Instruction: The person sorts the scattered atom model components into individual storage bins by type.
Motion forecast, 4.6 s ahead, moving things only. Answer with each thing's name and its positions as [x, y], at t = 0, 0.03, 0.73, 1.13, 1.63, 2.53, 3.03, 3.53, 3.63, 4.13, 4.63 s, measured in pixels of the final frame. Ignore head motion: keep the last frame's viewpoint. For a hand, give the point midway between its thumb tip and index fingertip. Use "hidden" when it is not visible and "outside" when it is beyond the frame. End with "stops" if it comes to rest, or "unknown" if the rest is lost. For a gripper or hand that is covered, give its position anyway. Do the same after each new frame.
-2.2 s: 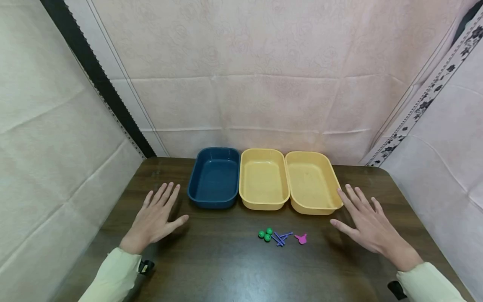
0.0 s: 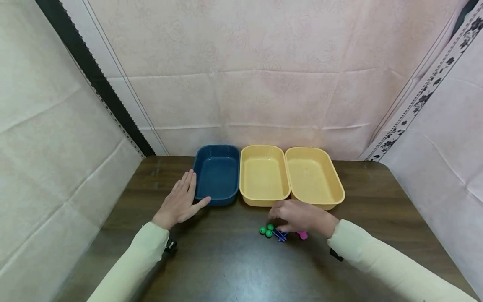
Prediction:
green atom ball: [271, 227] [271, 227] [271, 227] [272, 225] [274, 216] [254, 181] [237, 176] [232, 178] [231, 177] [228, 190] hidden
right hand: [272, 227] [271, 227] [269, 230] [271, 228] [274, 219] [255, 184] [236, 180] [230, 181] [229, 180] [236, 172] [255, 184]

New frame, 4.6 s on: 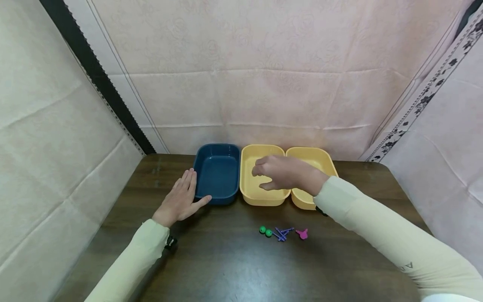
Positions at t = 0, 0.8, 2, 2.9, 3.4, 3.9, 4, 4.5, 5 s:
green atom ball: [262, 229] [262, 229] [260, 227] [258, 205] [251, 190] [242, 180] [240, 180] [231, 182] [230, 194]
right hand: [256, 184] [265, 221] [258, 230] [254, 209] [248, 193] [239, 184] [236, 183] [226, 184] [232, 179]

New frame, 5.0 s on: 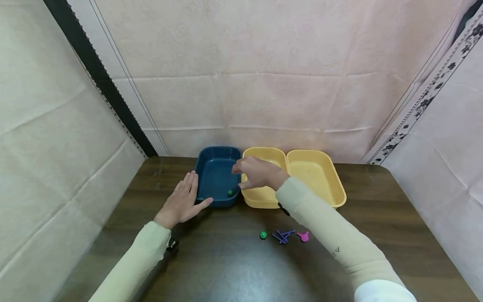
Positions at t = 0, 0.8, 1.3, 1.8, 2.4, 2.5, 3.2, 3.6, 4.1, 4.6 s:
green atom ball: [263, 235] [263, 235] [263, 235] [263, 235] [264, 229] [264, 225] [255, 199] [245, 187] [236, 181] [232, 178]
right hand: [233, 181] [253, 198] [257, 222] [261, 238] [263, 233] [262, 230] [255, 204] [244, 191] [234, 184] [228, 181]

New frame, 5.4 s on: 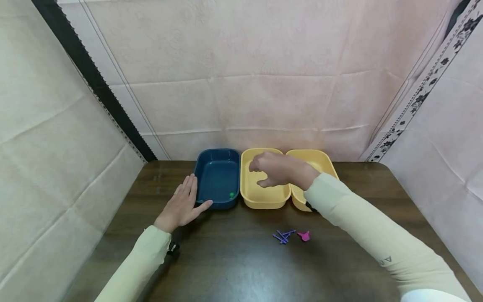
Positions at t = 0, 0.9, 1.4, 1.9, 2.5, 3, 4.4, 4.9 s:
pink teardrop-shaped piece: [306, 237] [306, 237] [306, 237] [306, 239] [306, 236] [303, 220] [273, 186] [268, 191]
right hand: [253, 179] [296, 214] [307, 234] [310, 239] [312, 236] [307, 220] [275, 188] [278, 181]

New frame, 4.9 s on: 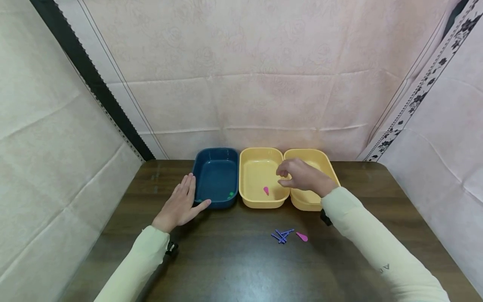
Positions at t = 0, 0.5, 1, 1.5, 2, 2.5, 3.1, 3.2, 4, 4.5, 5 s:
pink teardrop-shaped piece: [303, 237] [303, 237] [303, 237] [303, 238] [302, 238] [302, 238] [301, 222] [300, 219] [283, 192] [275, 184] [273, 192]
right hand: [277, 180] [294, 204] [301, 226] [303, 237] [304, 240] [306, 240] [304, 225] [303, 221] [284, 194] [276, 186] [276, 184]

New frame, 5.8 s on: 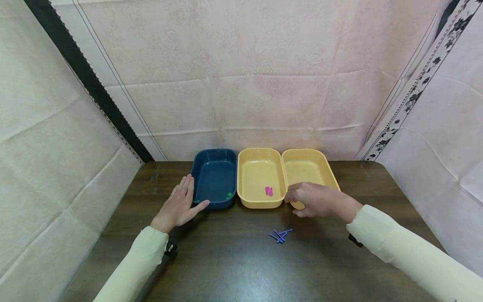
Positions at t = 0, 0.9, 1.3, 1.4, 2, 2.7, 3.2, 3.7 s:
blue-purple bond stick: [286, 231] [287, 231] [285, 230] [285, 230] [286, 229] [293, 215] [302, 199] [305, 190]
right hand: [289, 209] [289, 232] [290, 232] [289, 231] [292, 230] [300, 217] [308, 202] [311, 194]

